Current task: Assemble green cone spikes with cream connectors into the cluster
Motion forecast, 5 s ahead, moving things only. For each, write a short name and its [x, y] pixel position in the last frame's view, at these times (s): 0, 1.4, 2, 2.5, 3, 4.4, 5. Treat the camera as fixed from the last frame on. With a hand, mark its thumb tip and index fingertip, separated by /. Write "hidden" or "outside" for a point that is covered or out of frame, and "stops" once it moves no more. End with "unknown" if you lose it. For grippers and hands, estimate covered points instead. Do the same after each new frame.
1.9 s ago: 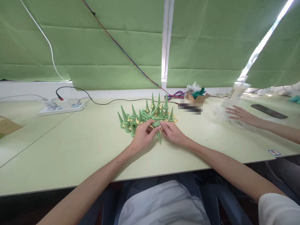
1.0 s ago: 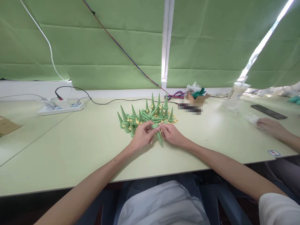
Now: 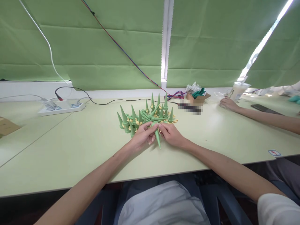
left hand: [160, 124]/[157, 129] [164, 132]/[157, 129] [162, 131]/[157, 129] [160, 131]/[157, 129] [161, 131]/[157, 129] [159, 133]/[158, 128] [159, 132]/[157, 129]

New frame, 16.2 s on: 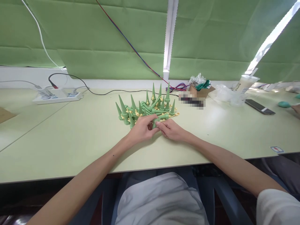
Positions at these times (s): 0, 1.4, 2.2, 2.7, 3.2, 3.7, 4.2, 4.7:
left hand: [160, 127]/[156, 127] [159, 126]/[158, 122] [160, 131]/[158, 124] [159, 130]/[157, 121] stops
right hand: [155, 122]/[166, 134] [157, 119]/[164, 130] [156, 123]/[163, 133] [156, 123]/[163, 131] [157, 123]/[163, 130] [158, 118]/[164, 125] [160, 117]/[166, 124] [159, 114]/[165, 124]

